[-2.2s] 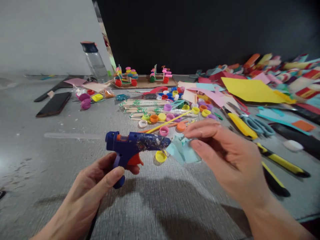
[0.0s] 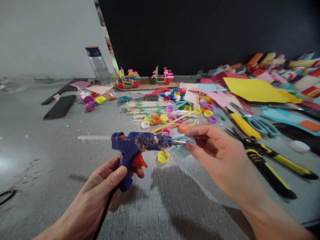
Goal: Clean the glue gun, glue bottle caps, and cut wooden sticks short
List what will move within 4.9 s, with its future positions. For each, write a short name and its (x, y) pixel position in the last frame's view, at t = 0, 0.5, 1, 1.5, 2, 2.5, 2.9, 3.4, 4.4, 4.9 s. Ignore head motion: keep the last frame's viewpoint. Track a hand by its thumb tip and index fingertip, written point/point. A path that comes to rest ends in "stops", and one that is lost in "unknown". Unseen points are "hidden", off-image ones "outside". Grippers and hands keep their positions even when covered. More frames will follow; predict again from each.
blue hot glue gun: (134, 146) (134, 147) (131, 149) (129, 150) (129, 144) (131, 146) (133, 149) (130, 146) (127, 151) (131, 149)
crumpled light blue paper: (183, 147) (178, 150) (176, 153) (175, 155) (173, 158) (162, 164) (166, 157) (179, 149) (158, 159) (163, 162)
left hand: (136, 166)/(137, 163) (139, 166)/(140, 164) (134, 169)/(136, 164) (130, 169)/(134, 162) (131, 162)/(133, 159) (132, 165)/(134, 164) (136, 167)/(136, 164) (131, 163)/(134, 159) (131, 167)/(134, 162) (133, 168)/(137, 169)
right hand: (186, 143)/(187, 135) (182, 141)/(181, 136) (179, 142)/(183, 140) (178, 144)/(183, 143) (181, 153)/(183, 155) (172, 164)/(169, 166) (179, 158)/(175, 162) (189, 149)/(185, 151) (161, 153)/(167, 163) (166, 154)/(170, 161)

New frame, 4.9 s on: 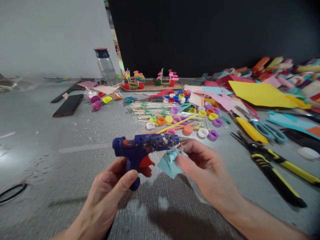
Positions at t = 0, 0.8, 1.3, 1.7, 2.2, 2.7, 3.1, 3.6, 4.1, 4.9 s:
blue hot glue gun: (139, 149) (149, 151) (148, 154) (154, 157) (154, 157) (148, 156) (151, 156) (149, 154) (151, 157) (149, 157)
crumpled light blue paper: (171, 163) (175, 153) (179, 153) (190, 157) (195, 149) (185, 156) (188, 158) (184, 163) (179, 172) (166, 165)
left hand: (141, 167)/(144, 168) (142, 169)/(156, 177) (151, 176)/(160, 179) (159, 184)/(166, 189) (150, 182)/(161, 190) (150, 179)/(159, 182) (155, 181)/(163, 189) (152, 178)/(160, 186) (152, 181)/(162, 188) (151, 179)/(162, 181)
right hand: (175, 154)/(178, 161) (182, 148)/(184, 147) (175, 155)/(180, 150) (178, 155)/(184, 156) (187, 148)/(193, 148) (182, 161)/(184, 153) (182, 156)/(186, 156) (176, 161)/(182, 163) (175, 169)/(173, 174) (172, 169)/(165, 166)

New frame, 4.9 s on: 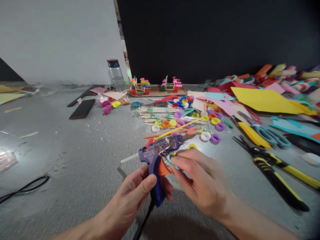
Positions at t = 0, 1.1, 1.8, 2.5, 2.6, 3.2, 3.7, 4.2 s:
blue hot glue gun: (156, 155) (152, 160) (151, 156) (155, 157) (155, 157) (153, 158) (154, 160) (154, 161)
crumpled light blue paper: (171, 161) (186, 158) (194, 156) (210, 142) (191, 148) (180, 156) (179, 159) (184, 162)
left hand: (158, 173)/(167, 176) (158, 179)/(162, 174) (155, 173)/(158, 172) (159, 176)/(161, 175) (159, 175)/(161, 172) (158, 176)/(160, 176) (162, 181)/(163, 189) (162, 183)/(163, 194)
right hand: (177, 165)/(170, 161) (189, 158)/(184, 157) (197, 158)/(196, 150) (207, 150)/(204, 141) (203, 155)/(195, 149) (189, 158)/(185, 149) (186, 161)/(182, 155) (190, 162)/(185, 160)

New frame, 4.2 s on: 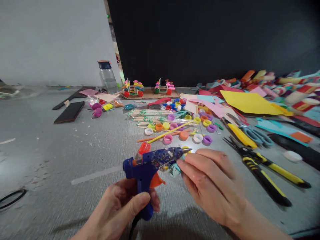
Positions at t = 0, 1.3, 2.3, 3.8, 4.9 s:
blue hot glue gun: (147, 167) (144, 160) (148, 164) (139, 162) (138, 160)
crumpled light blue paper: (177, 167) (183, 151) (179, 142) (178, 161) (179, 156)
left hand: (155, 190)/(157, 202) (147, 180)/(156, 181) (152, 189)/(161, 189) (137, 179)/(142, 170) (139, 174)/(144, 169)
right hand: (183, 167)/(177, 165) (185, 151)/(188, 154) (182, 158)/(181, 155) (184, 154)/(183, 159) (185, 150)/(185, 156)

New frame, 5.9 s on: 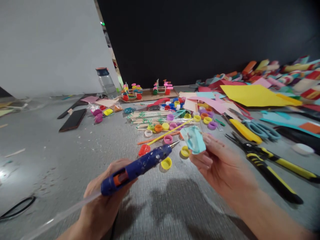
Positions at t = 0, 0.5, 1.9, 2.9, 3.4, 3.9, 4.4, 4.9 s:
blue hot glue gun: (138, 168) (147, 188) (150, 185) (152, 183) (151, 181) (143, 161) (144, 163) (148, 164)
crumpled light blue paper: (193, 139) (192, 147) (188, 142) (173, 159) (189, 149) (192, 161) (183, 150) (161, 166)
left hand: (131, 175)/(133, 167) (131, 185)/(142, 172) (129, 184)/(139, 174) (131, 182)/(141, 172) (134, 181)/(144, 170) (136, 171)/(136, 163) (147, 181)/(149, 170) (154, 185)/(153, 173)
right hand: (201, 135)/(205, 145) (199, 148)/(201, 148) (197, 153)/(193, 149) (180, 171)/(173, 173) (199, 154)/(197, 155) (200, 165)/(200, 169) (192, 158)/(188, 158) (169, 184)/(160, 185)

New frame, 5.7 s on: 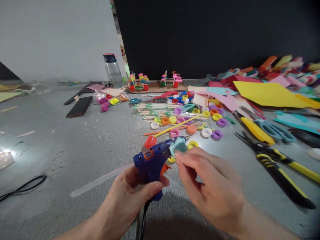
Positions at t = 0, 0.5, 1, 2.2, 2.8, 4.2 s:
blue hot glue gun: (154, 162) (157, 158) (156, 159) (158, 158) (156, 154) (158, 161)
crumpled light blue paper: (178, 146) (187, 139) (173, 147) (174, 148) (184, 152) (173, 149)
left hand: (165, 181)/(163, 171) (165, 177)/(161, 166) (168, 180)/(164, 170) (166, 179)/(164, 170) (162, 173)/(159, 162) (163, 180)/(165, 169)
right hand: (180, 162)/(174, 161) (195, 153)/(190, 153) (177, 163)/(170, 162) (179, 161)/(172, 166) (192, 161)/(188, 164) (174, 159)/(172, 154)

